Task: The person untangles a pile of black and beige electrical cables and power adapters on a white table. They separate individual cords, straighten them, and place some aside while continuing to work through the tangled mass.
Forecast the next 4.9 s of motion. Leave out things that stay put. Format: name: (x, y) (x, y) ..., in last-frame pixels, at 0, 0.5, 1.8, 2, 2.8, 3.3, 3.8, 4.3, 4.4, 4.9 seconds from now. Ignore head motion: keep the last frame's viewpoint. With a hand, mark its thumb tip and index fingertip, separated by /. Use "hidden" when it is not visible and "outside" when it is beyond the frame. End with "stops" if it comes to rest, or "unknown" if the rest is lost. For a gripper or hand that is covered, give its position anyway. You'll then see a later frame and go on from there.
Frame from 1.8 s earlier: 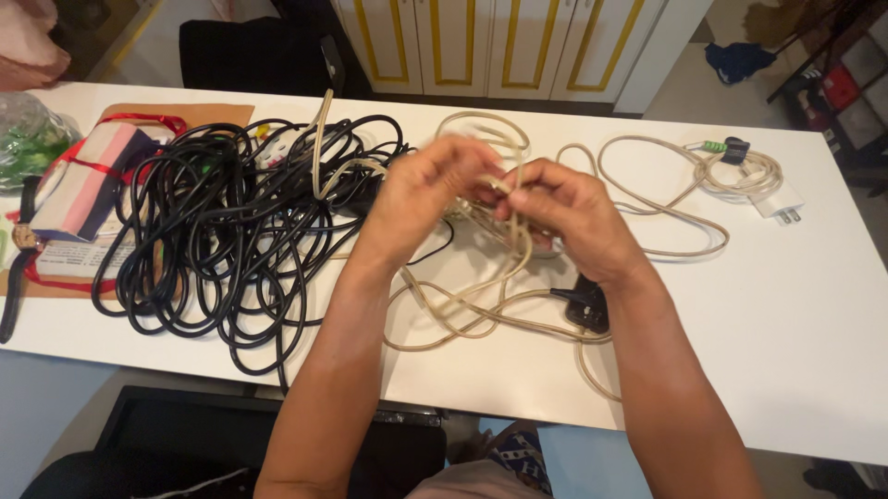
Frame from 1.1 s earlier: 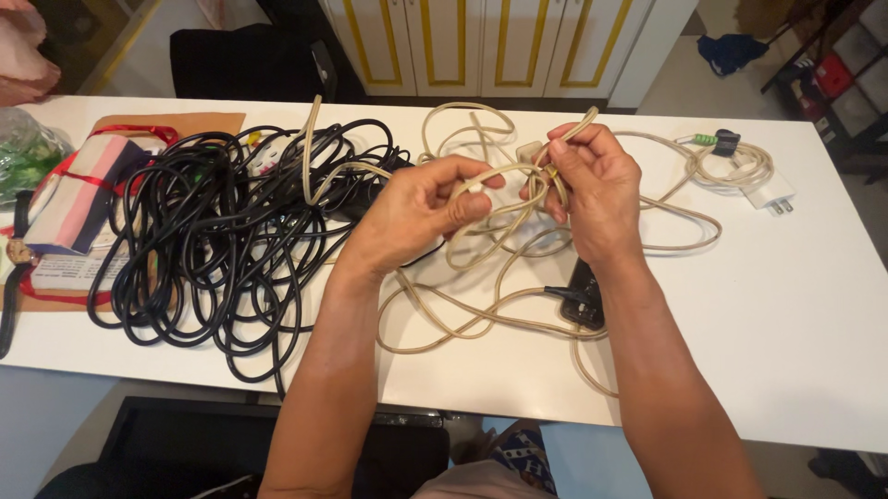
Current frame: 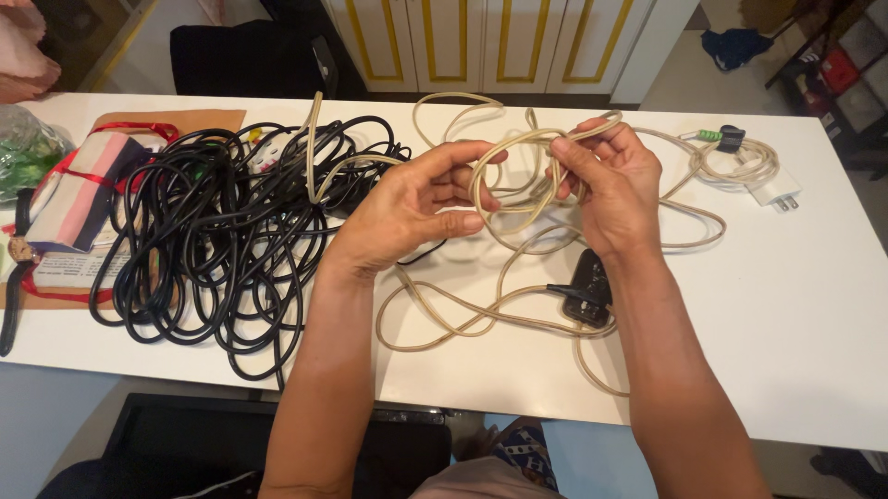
cream cable with yellow tie: (520, 169) (500, 154) (534, 172) (536, 182) (548, 190) (509, 162) (508, 177) (534, 204) (542, 204) (486, 168)
left hand: (484, 228)/(493, 155) (452, 152)/(448, 145) (469, 157)/(476, 153) (500, 181)/(516, 189) (501, 204)/(513, 199) (445, 159)/(449, 113) (418, 199)/(443, 176) (500, 209)/(505, 195) (509, 217)/(513, 181) (313, 103)/(336, 109)
right hand: (562, 143)/(581, 128) (571, 136)/(573, 130) (591, 130)/(601, 117) (595, 130)/(601, 120) (627, 118)/(630, 110) (620, 118)/(620, 111) (629, 117)/(622, 117) (605, 132)/(600, 128) (603, 135)/(596, 130) (657, 129)/(660, 122)

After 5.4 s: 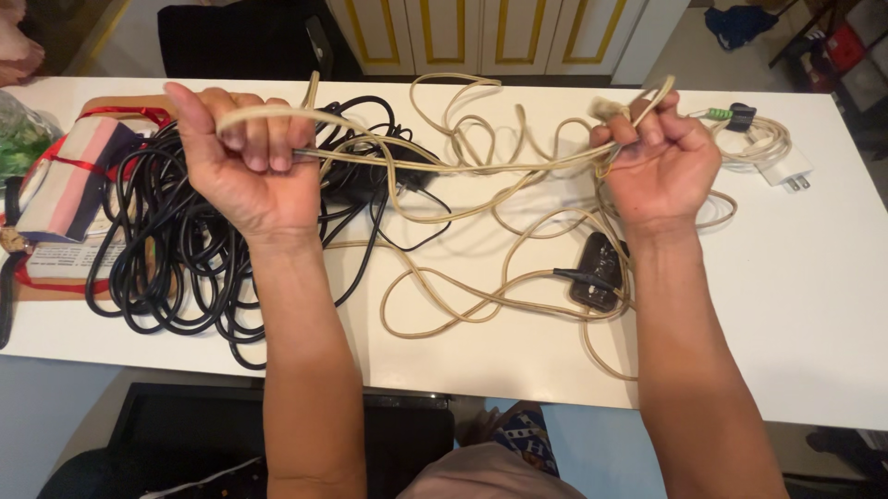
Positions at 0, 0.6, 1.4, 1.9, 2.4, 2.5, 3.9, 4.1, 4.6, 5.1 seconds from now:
cream cable with yellow tie: (465, 164) (444, 190) (588, 149) (439, 164) (557, 157) (578, 145) (228, 97) (227, 102) (399, 98) (299, 89)
tan cord with clear plug: (468, 297) (468, 297) (468, 297) (468, 297) (468, 297) (468, 297) (420, 303) (447, 269) (438, 275) (419, 281)
left hand: (158, 99)/(231, 159) (165, 86)/(204, 149) (468, 150)/(476, 138) (307, 111)/(341, 119) (518, 202)/(487, 88) (527, 214)/(481, 76) (234, 71)/(259, 82) (234, 75)/(257, 90) (396, 136)/(393, 122) (311, 110)/(288, 94)
right hand: (671, 118)/(672, 105) (688, 102)/(686, 94) (797, 102)/(760, 125) (490, 221)/(492, 102) (572, 135)/(565, 113) (589, 119)/(585, 102) (427, 287)/(439, 278) (461, 250)/(465, 260) (450, 274)/(456, 256) (442, 245)/(454, 244)

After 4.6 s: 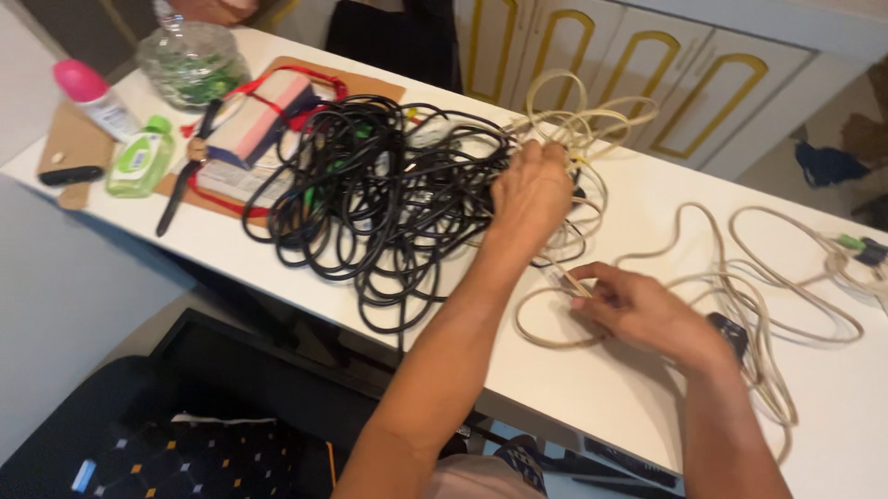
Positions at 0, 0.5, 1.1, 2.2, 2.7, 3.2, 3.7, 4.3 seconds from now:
cream cable with yellow tie: (569, 139) (488, 105) (418, 53) (391, 137) (387, 148) stops
tan cord with clear plug: (569, 298) (582, 296) (579, 329) (603, 318) (607, 319) (609, 316) (626, 348) (628, 340)
left hand: (554, 169)/(553, 156) (492, 125)/(474, 106) outside/(345, 5) (375, 180)/(360, 128) (458, 221)/(485, 203) (503, 284)/(517, 255) (500, 285)/(521, 252) (483, 287)/(495, 259)
right hand: (570, 302)/(571, 289) (601, 272)/(596, 276) (589, 337)/(597, 350) (590, 312)/(595, 338) (608, 319)/(592, 327) (587, 306)/(579, 280) (527, 282)/(521, 263) (541, 285)/(522, 258)

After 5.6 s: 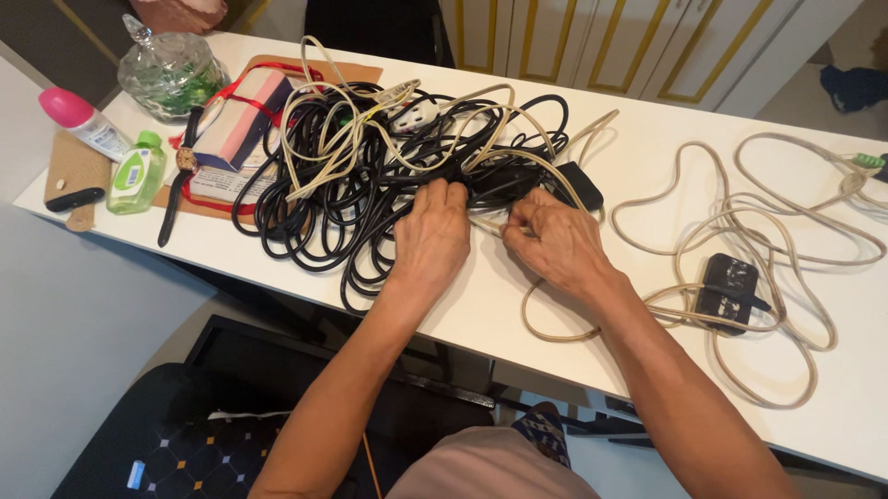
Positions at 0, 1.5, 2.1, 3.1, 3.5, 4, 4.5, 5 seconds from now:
cream cable with yellow tie: (347, 132) (347, 132) (347, 132) (347, 132) (347, 132) (347, 132) (347, 132) (323, 115)
tan cord with clear plug: (562, 305) (596, 282) (600, 280) (597, 284) (594, 283) (593, 283) (592, 283) (599, 283)
tangled bundle of black cables: (364, 187) (357, 184) (360, 183) (360, 184) (354, 176) (353, 181) (352, 181) (361, 155)
black plug-in power adapter: (576, 189) (576, 189) (576, 189) (576, 189) (567, 201) (558, 201) (558, 201) (545, 175)
left hand: (452, 213)/(456, 203) (438, 212)/(445, 197) (433, 204)/(437, 192) (442, 217)/(436, 198) (428, 191)/(423, 183) (436, 214)/(428, 198) (437, 223)/(434, 200) (401, 167)/(395, 160)
right hand: (507, 229)/(520, 229) (493, 245)/(467, 231) (498, 245)/(475, 229) (476, 234)/(476, 215) (483, 236)/(484, 229) (487, 237)/(474, 218) (476, 235)/(478, 225) (497, 241)/(496, 234)

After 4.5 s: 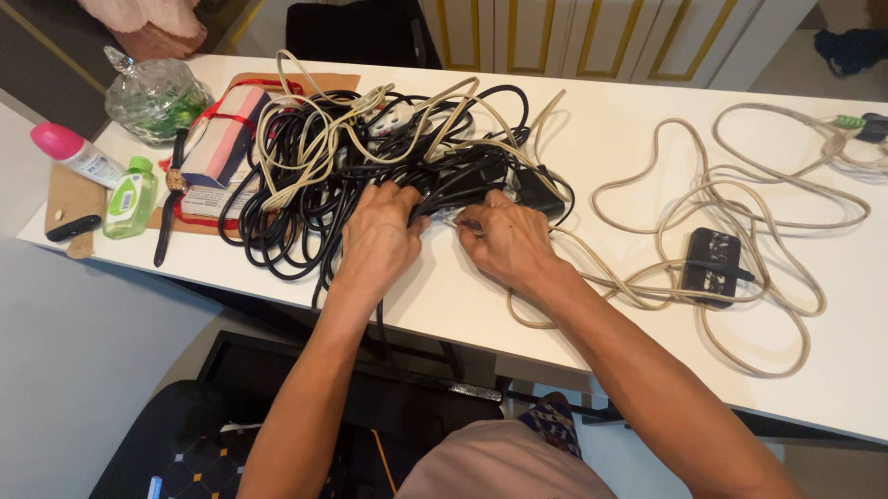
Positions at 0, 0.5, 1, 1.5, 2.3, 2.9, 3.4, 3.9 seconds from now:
cream cable with yellow tie: (319, 136) (303, 126) (273, 122) (285, 146) stops
tan cord with clear plug: (579, 270) (585, 270) (583, 273) (580, 273) (584, 273) (565, 285) (562, 276) (563, 289)
tangled bundle of black cables: (337, 187) (342, 162) (353, 174) (356, 176) (344, 179) stops
black plug-in power adapter: (538, 193) (522, 168) (472, 180) (479, 187) stops
left hand: (423, 222)/(418, 200) (381, 170)/(376, 164) (327, 157)/(294, 139) (340, 195)/(301, 150) (423, 223)/(412, 213) (418, 214)/(411, 205) (421, 217)/(413, 209) (424, 224)/(416, 211)
right hand: (462, 231)/(464, 222) (482, 235)/(482, 229) (487, 232)/(490, 230) (477, 242)/(473, 224) (469, 239)/(475, 237) (491, 246)/(503, 254) (534, 249)/(541, 258) (534, 190)/(546, 173)

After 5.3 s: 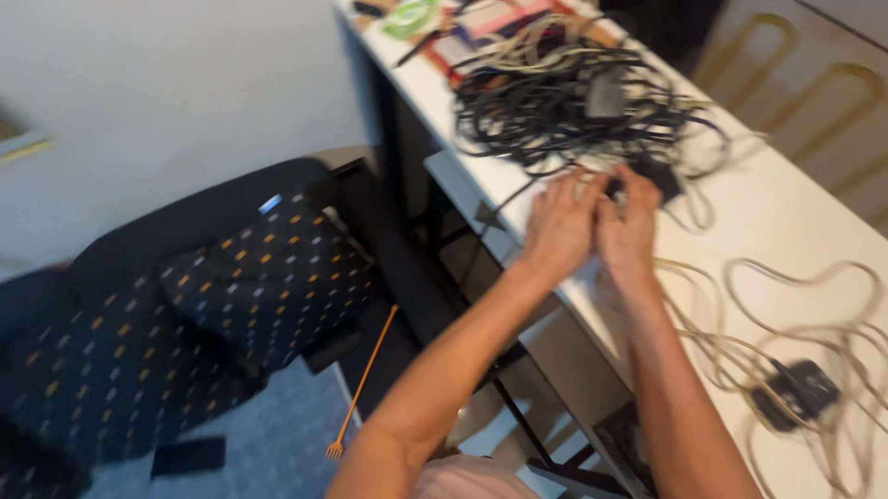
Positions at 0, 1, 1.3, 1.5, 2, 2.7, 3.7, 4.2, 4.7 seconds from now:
left hand: (595, 211)/(602, 172) (471, 295)/(474, 269) (511, 281)/(521, 250) (539, 263)/(550, 240) (582, 243)/(592, 221) (604, 223)/(612, 180) (632, 225)/(652, 195) (674, 146)/(691, 130) (653, 146)/(686, 130)
right hand: (605, 197)/(622, 165) (502, 240)/(497, 195) (484, 240)/(477, 197) (479, 229)/(475, 187) (639, 236)/(649, 203) (687, 219)/(703, 196) (685, 211)/(693, 188) (684, 173)/(707, 156) (736, 177)/(729, 160)

